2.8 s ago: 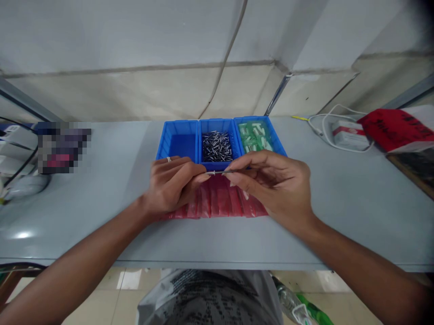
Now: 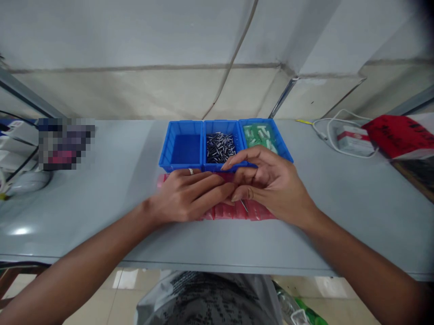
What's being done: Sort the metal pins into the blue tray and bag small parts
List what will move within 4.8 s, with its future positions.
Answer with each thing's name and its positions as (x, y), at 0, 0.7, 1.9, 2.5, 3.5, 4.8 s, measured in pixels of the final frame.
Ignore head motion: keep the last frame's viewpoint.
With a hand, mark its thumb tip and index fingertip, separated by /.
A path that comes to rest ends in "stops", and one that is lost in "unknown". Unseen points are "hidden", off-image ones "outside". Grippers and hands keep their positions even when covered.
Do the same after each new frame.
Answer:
left hand: (228, 197)/(230, 187) (223, 184)/(212, 179) (219, 180)/(214, 176) (205, 164)/(192, 182) (214, 174)/(215, 170) (217, 178)/(211, 172)
right hand: (230, 191)/(233, 166) (234, 184)/(233, 179) (238, 177)/(241, 172) (261, 146)/(250, 132) (226, 185)/(219, 186) (240, 175)/(243, 169)

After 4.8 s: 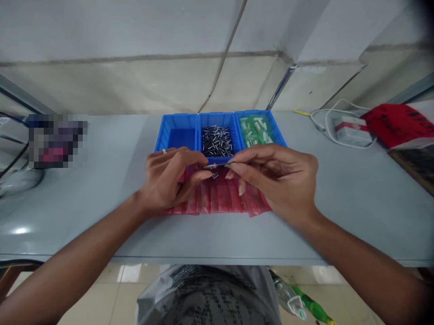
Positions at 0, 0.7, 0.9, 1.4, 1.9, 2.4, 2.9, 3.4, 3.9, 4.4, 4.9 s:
left hand: (211, 171)/(205, 166) (209, 174)/(201, 177) (208, 175)/(201, 177) (200, 157)/(202, 160) (202, 160)/(202, 161) (216, 176)/(216, 166) (214, 174)/(218, 171) (211, 170)/(211, 167) (210, 169)/(208, 168) (210, 168)/(205, 168) (213, 174)/(203, 175)
right hand: (234, 167)/(236, 161) (231, 173)/(234, 165) (230, 174)/(233, 166) (243, 151)/(238, 126) (229, 180)/(215, 177) (228, 172)/(213, 172) (231, 163)/(230, 163) (227, 173)/(229, 168) (231, 169)/(233, 164) (231, 169)/(233, 162) (230, 170)/(233, 166)

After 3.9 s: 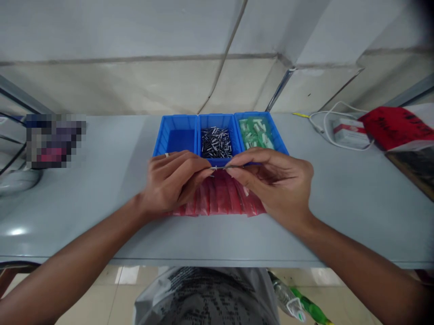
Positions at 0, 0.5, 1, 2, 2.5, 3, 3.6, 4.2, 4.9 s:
small metal pin: (217, 168) (216, 167) (214, 171) (210, 174) hidden hidden hidden hidden hidden
left hand: (210, 170)/(207, 169) (210, 169)/(205, 169) (213, 175)/(203, 176) (200, 160)/(193, 173) (200, 162)/(193, 174) (215, 174)/(213, 168) (215, 177)/(209, 167) (211, 173)/(209, 171) (210, 172)/(205, 171)
right hand: (231, 170)/(233, 165) (231, 171)/(233, 164) (230, 172)/(233, 167) (221, 181)/(211, 176) (226, 182)/(213, 180) (226, 173)/(221, 167) (231, 167)/(232, 162) (230, 171)/(231, 164) (230, 172)/(232, 165)

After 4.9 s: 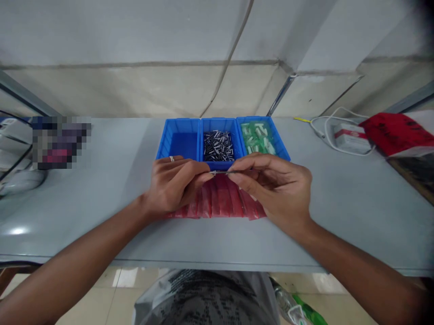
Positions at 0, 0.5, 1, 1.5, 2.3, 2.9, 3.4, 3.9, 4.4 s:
left hand: (212, 175)/(207, 175) (202, 166)/(199, 173) (202, 166)/(201, 173) (207, 171)/(206, 172) (216, 181)/(213, 177) (212, 178)/(208, 181) stops
right hand: (231, 175)/(234, 168) (231, 165)/(232, 164) (222, 192)/(208, 187) (230, 175)/(212, 163) (230, 173)/(222, 170) (232, 177)/(226, 170) (234, 175)/(236, 171) (229, 178)/(232, 173) (228, 177)/(231, 172)

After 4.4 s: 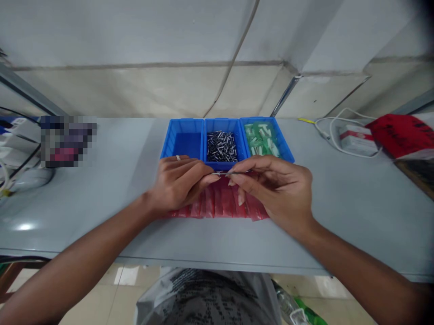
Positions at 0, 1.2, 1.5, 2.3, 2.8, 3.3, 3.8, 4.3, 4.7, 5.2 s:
small metal pin: hidden hidden (227, 173) (223, 169) (221, 170) (221, 172) (222, 174) (236, 170) hidden hidden
left hand: (219, 178)/(210, 178) (210, 176)/(208, 181) (213, 177)/(210, 177) (218, 171)/(213, 167) (220, 176)/(211, 168) (215, 176)/(206, 176) (215, 176)/(208, 178) (208, 168)/(201, 180) (210, 168)/(197, 183) (211, 170)/(201, 181)
right hand: (233, 178)/(237, 172) (229, 184)/(218, 184) (234, 176)/(227, 169) (237, 173)/(239, 168) (239, 174)/(242, 167) (238, 175)/(241, 170) (237, 174)/(239, 170) (249, 171)/(237, 166) (250, 179)/(242, 181) (233, 180)/(225, 183)

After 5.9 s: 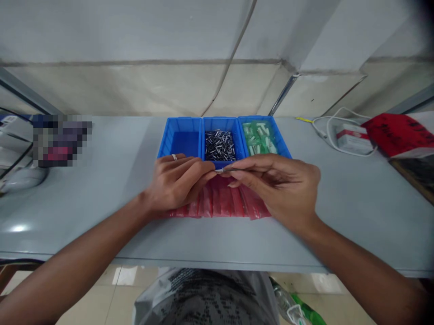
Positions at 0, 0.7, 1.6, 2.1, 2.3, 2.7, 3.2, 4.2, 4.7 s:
small metal pin: hidden hidden hidden hidden hidden (222, 169) (217, 162) (219, 166) (218, 166)
left hand: (213, 173)/(212, 171) (215, 176)/(211, 165) (190, 155)/(193, 167) (204, 160)/(208, 148) (206, 170)/(212, 155) (209, 177)/(220, 162) (213, 169)/(212, 164) (211, 168)/(211, 166) (213, 171)/(208, 170)
right hand: (233, 174)/(234, 165) (236, 172)/(238, 164) (248, 149)/(246, 125) (227, 182)/(217, 180) (231, 183)/(218, 174) (234, 176)/(224, 158) (234, 165)/(237, 157) (234, 168)/(237, 161) (229, 169)/(234, 161)

